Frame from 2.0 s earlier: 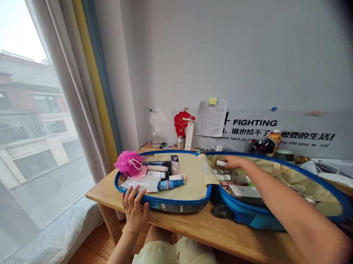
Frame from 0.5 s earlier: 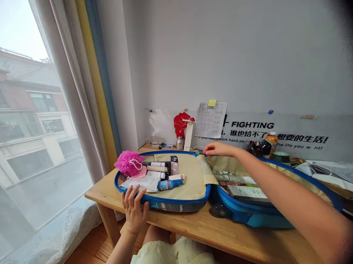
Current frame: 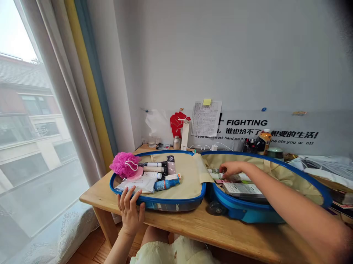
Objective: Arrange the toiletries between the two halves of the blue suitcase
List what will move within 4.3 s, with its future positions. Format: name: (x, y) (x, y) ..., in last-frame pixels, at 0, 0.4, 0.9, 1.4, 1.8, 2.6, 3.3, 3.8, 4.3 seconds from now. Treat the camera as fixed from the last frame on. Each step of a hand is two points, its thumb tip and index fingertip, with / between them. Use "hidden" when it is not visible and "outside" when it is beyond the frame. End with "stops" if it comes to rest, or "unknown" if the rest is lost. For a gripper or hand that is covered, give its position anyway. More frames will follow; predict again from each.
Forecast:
small clear bottle with white cap: (217, 175) (217, 175) (200, 144) (156, 157) (154, 161) stops
right hand: (219, 173)/(220, 173) (216, 173)/(220, 173) (200, 138)/(199, 134) (157, 154)/(159, 152) (157, 156)/(158, 156) (226, 180)/(224, 177) (223, 180)/(224, 178) (228, 179)/(229, 178) (231, 182)/(231, 178)

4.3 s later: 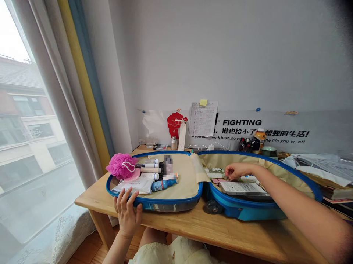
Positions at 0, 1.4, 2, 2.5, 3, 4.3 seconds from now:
small pale sachet: (228, 177) (192, 155) (170, 168) (169, 167) (168, 165) hidden
right hand: (226, 181)/(227, 177) (193, 161)/(191, 159) (168, 172)/(169, 170) (165, 170)/(165, 167) (167, 167)/(168, 164) (220, 174)/(223, 174)

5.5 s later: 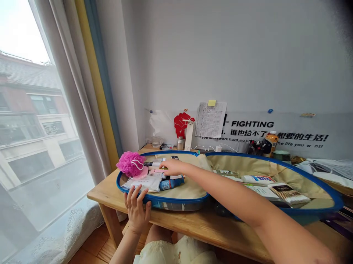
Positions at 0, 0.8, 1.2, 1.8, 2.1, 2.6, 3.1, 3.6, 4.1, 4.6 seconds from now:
green and pink sachet: hidden hidden (226, 183) (229, 180) (220, 155) (156, 172) (160, 175) stops
green and pink sachet: hidden hidden hidden hidden hidden hidden hidden hidden (221, 179) (231, 152)
right hand: (164, 176)/(160, 170) (199, 151)/(200, 152) (228, 182)/(229, 181) (228, 176)/(233, 177) (223, 161)/(225, 164) (159, 175)/(162, 172) (166, 162)/(167, 159) (221, 171)/(224, 172) (217, 184)/(222, 183) (224, 144)/(225, 145)

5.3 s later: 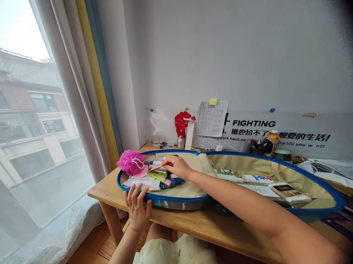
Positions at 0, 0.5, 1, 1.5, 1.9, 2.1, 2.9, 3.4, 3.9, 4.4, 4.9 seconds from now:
clear bottle with green label: (226, 172) (226, 172) (226, 172) (226, 172) (226, 172) (226, 172) (223, 171) (223, 172) (218, 162) (211, 149) (174, 184)
right hand: (163, 165)/(161, 167) (160, 182)/(160, 173) (169, 176)/(170, 175) (158, 168)/(161, 167) (163, 165)/(164, 167) (199, 148)/(201, 150) (222, 174)/(221, 171) (220, 173)/(220, 170) unknown

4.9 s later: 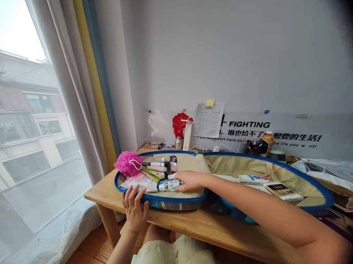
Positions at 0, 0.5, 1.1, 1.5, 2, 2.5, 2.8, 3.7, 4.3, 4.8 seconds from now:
white cylindrical bottle: (228, 178) (226, 178) (224, 178) (224, 176) (201, 149) (177, 163) (178, 164) (179, 167) stops
white toothpaste tube: (254, 178) (254, 178) (254, 178) (254, 178) (254, 178) (254, 178) (254, 178) (254, 178) (253, 178) (246, 176)
right hand: (178, 190)/(176, 185) (183, 171)/(180, 166) (218, 178)/(219, 176) (219, 177)/(220, 175) (203, 154)/(199, 147) (176, 165)/(176, 161) (177, 167)/(176, 162) (183, 157)/(183, 154) (239, 169)/(240, 168) (235, 164)/(237, 162)

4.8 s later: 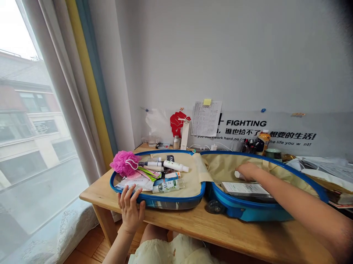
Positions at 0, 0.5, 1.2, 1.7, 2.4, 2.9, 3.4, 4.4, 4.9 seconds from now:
white toothpaste tube: (242, 175) (230, 141) (153, 167) (154, 174) (157, 176) stops
pack of cotton swabs: (276, 191) (276, 191) (276, 191) (276, 191) (276, 191) (276, 191) (273, 188) (181, 157) (183, 160)
right hand: (232, 162)/(234, 160) (231, 137)/(234, 134) (162, 168)/(164, 160) (168, 179)/(164, 168) (212, 147)/(211, 147) (261, 192)/(243, 184) (262, 178)/(266, 177) (182, 163)/(175, 152) (182, 157)/(181, 152)

